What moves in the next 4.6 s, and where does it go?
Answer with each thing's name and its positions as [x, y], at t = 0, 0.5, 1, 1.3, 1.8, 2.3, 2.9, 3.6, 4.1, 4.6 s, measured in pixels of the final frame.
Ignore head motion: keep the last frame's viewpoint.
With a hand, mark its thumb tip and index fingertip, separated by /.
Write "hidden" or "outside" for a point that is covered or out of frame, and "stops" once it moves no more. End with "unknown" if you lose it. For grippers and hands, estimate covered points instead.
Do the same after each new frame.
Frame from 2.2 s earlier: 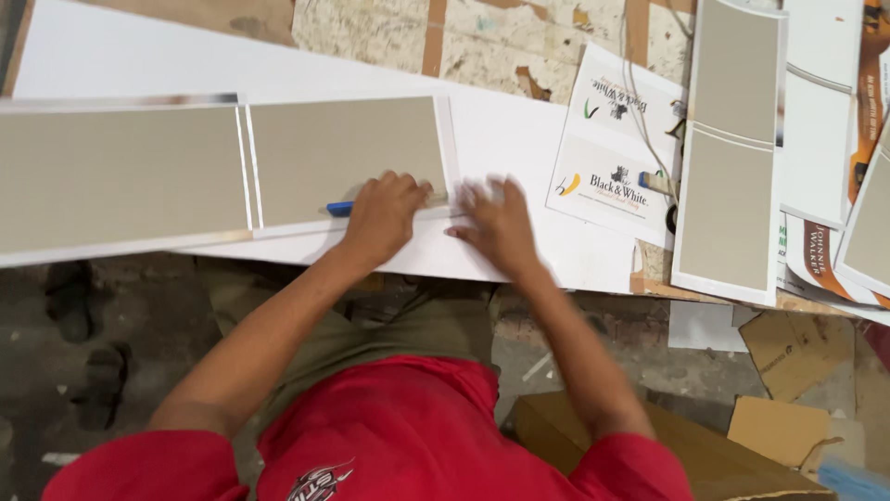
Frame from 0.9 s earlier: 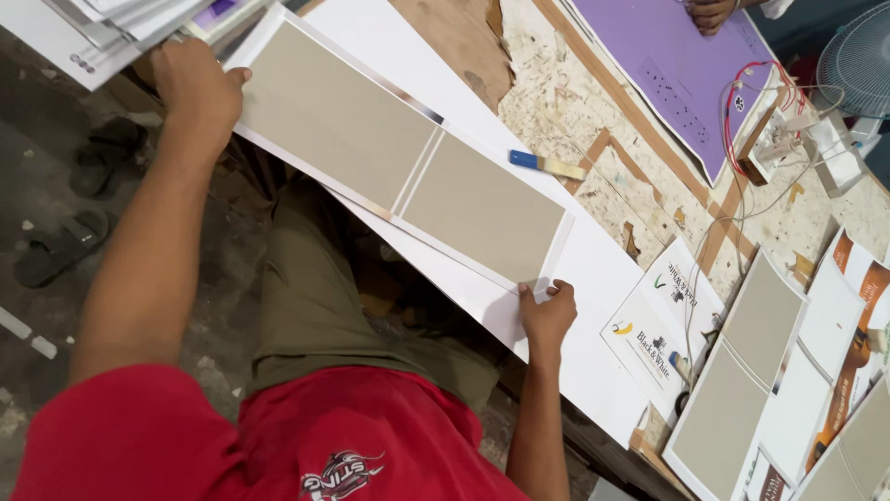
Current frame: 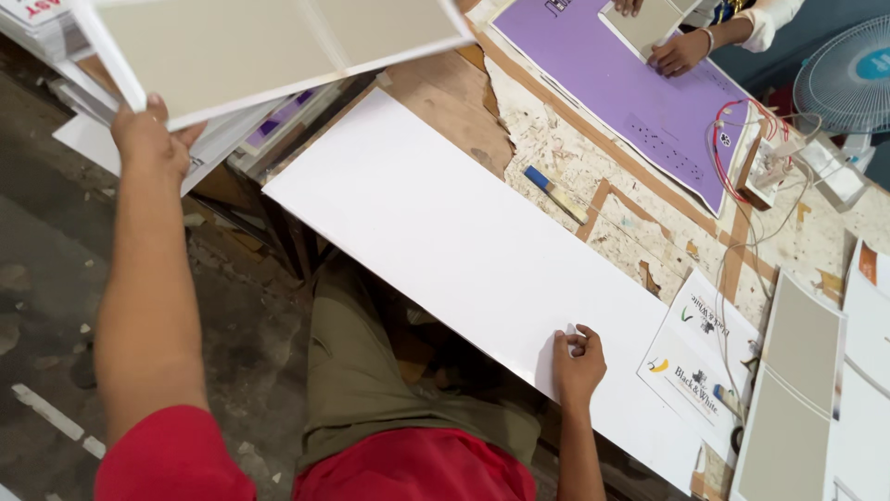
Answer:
grey two-panel book cover with white border: [299, 7] [259, 32] hidden hidden hidden hidden hidden hidden hidden hidden
grey two-panel book cover with white border: [795, 392] [795, 392] [795, 392] [799, 358] [825, 347] [516, 264] [497, 253] [487, 244] [508, 246] [532, 251]
left hand: [155, 101]/[152, 93] [147, 123]/[138, 132] [345, 172]/[330, 161] [390, 204]/[384, 188] [391, 205]/[388, 198] [361, 166]/[400, 170] [362, 199]/[356, 187] [354, 194]/[348, 177] [369, 192]/[362, 180] [368, 193]/[361, 179]
right hand: [560, 334]/[576, 328] [565, 343]/[579, 335] [735, 390]/[792, 415] [766, 435]/[814, 445] [807, 442]/[818, 428] [629, 368]/[618, 342] [666, 348]/[691, 328] [665, 325]/[691, 322] [690, 331]/[695, 333] [655, 330]/[673, 337]

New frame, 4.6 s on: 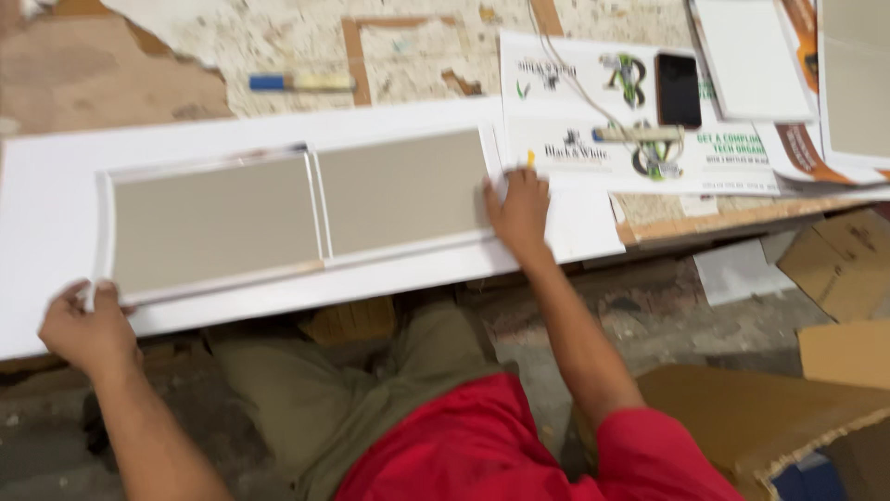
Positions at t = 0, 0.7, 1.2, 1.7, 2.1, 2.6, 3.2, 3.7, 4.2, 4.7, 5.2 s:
grey two-panel book cover with white border: [317, 206] [321, 218] [338, 205] [339, 212] [339, 218] [573, 53] [670, 96] [683, 97] stops
left hand: [104, 289]/[86, 282] [83, 298]/[81, 290] [78, 277]/[92, 266] [78, 297]/[94, 275] [84, 297]/[95, 279] [174, 262]/[173, 245] [165, 272]/[165, 259] [186, 268]/[182, 255] [220, 226]/[210, 240] [227, 73]/[226, 80] [231, 69]/[230, 76]
right hand: [481, 188]/[505, 179] [505, 185]/[512, 180] [522, 179]/[522, 175] [518, 192]/[517, 176] [517, 194]/[520, 181] [705, 197]/[715, 189] [680, 230]/[742, 230] [318, 90]/[323, 43] [303, 101]/[302, 74] [308, 99]/[306, 75] [314, 90]/[313, 70]

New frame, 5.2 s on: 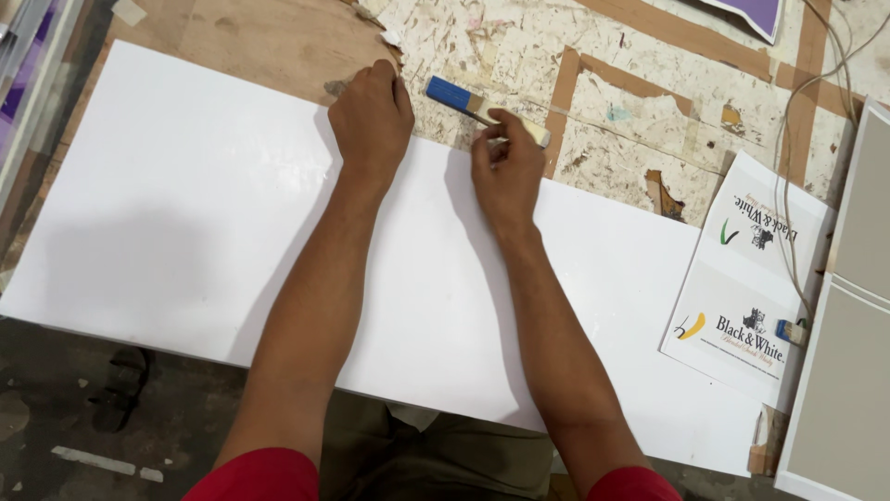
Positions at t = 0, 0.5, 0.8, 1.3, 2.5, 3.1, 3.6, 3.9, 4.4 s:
grey two-panel book cover with Walcast print: hidden hidden hidden hidden [539, 67] [367, 101] [439, 172] [505, 282] [488, 283]
left hand: [400, 70]/[395, 78] [417, 90]/[412, 97] [409, 75]/[410, 72] [404, 74]/[404, 75] [372, 24]/[398, 39] [234, 3]/outside [82, 99]/[92, 62] [42, 275]/outside [92, 292]/[55, 302]
right hand: [483, 134]/[493, 110] [511, 126]/[530, 98] [522, 119]/[555, 91] [538, 114]/[570, 77] [623, 105]/[588, 81] [460, 200]/[471, 100] [686, 230]/[671, 183] [705, 399]/[692, 355] [644, 388]/[619, 359]

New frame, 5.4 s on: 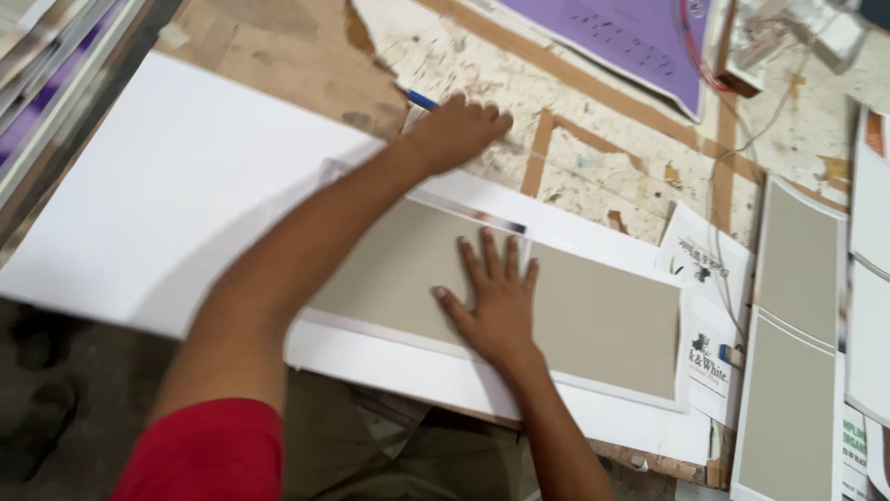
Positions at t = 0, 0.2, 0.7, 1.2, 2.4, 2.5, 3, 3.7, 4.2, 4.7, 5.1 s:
grey two-panel book cover with Walcast print: [515, 292] [518, 302] [509, 308] [520, 317] [457, 284] [444, 265] [426, 264] [430, 264] [434, 244] [415, 260] [424, 253]
flat folding tool with blue end: [452, 118] [347, 114] [245, 298] [283, 212] [437, 271] [354, 260] [232, 278] [177, 252] [390, 347] [432, 372] [577, 441]
left hand: [477, 139]/[498, 126] [376, 133]/[394, 127] [263, 311]/[297, 296] [307, 214]/[340, 201] [450, 260]/[452, 233] [371, 245]/[367, 206] [248, 252]/[234, 215] [195, 239]/[176, 201] [400, 327]/[394, 298] [439, 347]/[433, 327] [598, 455]/[594, 440]
right hand: [435, 293]/[461, 240] [442, 292]/[469, 246] [394, 251]/[395, 211] [397, 256]/[402, 215] [495, 273]/[521, 242] [480, 261]/[513, 233] [441, 263]/[490, 231] [447, 261]/[493, 231] [445, 253]/[492, 223] [488, 309]/[516, 260] [512, 307]/[524, 256]

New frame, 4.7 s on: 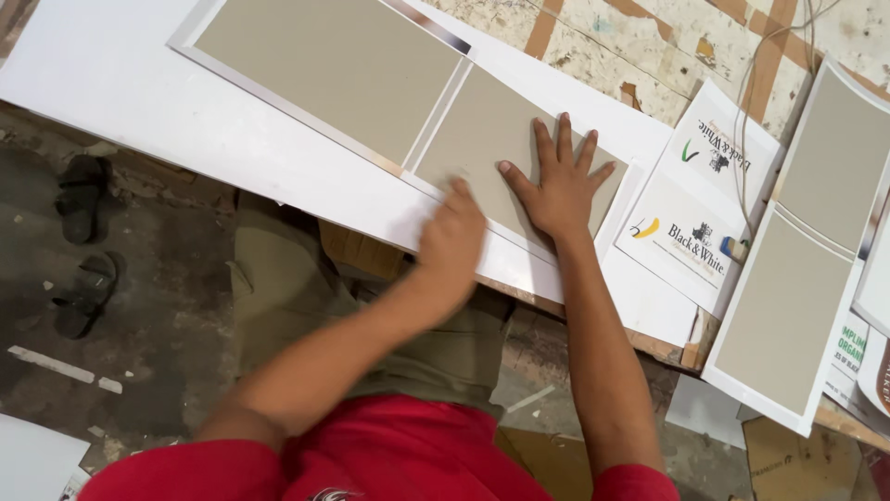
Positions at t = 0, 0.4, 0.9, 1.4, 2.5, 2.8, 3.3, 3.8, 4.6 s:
grey two-panel book cover with Walcast print: [437, 116] [446, 115] [443, 121] [441, 126] [332, 125] [341, 98] [337, 102] [332, 86] [295, 14]
flat folding tool with blue end: [445, 230] [576, 315] [402, 114] [603, 201] [537, 135] [519, 171] [461, 233] [352, 220] [425, 247]
left hand: [452, 202]/[448, 180] [596, 321]/[595, 308] [424, 100]/[420, 65] [615, 174]/[608, 174] [550, 143]/[570, 139] [535, 192]/[554, 194] [466, 267]/[486, 267] [378, 199]/[374, 183] [446, 240]/[444, 211]
right hand: [504, 169]/[539, 126] [529, 174]/[548, 126] [551, 225]/[611, 213] [566, 235]/[630, 216] [483, 269]/[502, 256] [486, 261]/[555, 240] [488, 308]/[520, 207] [482, 296]/[526, 196] [496, 236]/[504, 184]

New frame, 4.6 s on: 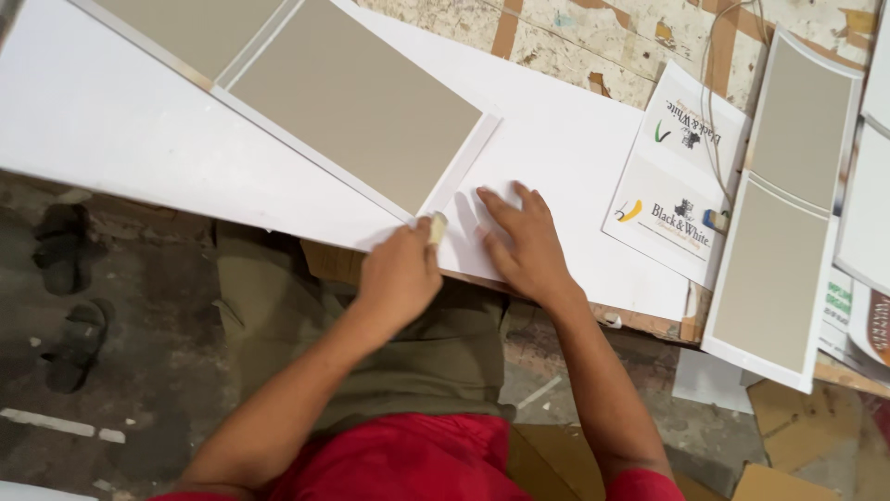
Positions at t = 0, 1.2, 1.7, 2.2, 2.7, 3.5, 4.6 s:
grey two-panel book cover with Walcast print: [259, 45] [260, 45] [407, 163] [391, 185] [343, 90] outside outside
flat folding tool with blue end: [414, 257] [257, 18] [63, 42] [10, 64] stops
left hand: [433, 248]/[428, 220] [284, 6]/outside [98, 28]/outside [217, 48]/[180, 34] [68, 106]/[65, 93] outside [140, 48]/outside
right hand: [481, 238]/[482, 187] [428, 224]/[427, 197] [544, 278]/[560, 272] [572, 243]/[599, 238] [632, 199]/[576, 158] [414, 99]/[409, 83] [535, 83]/[489, 76]

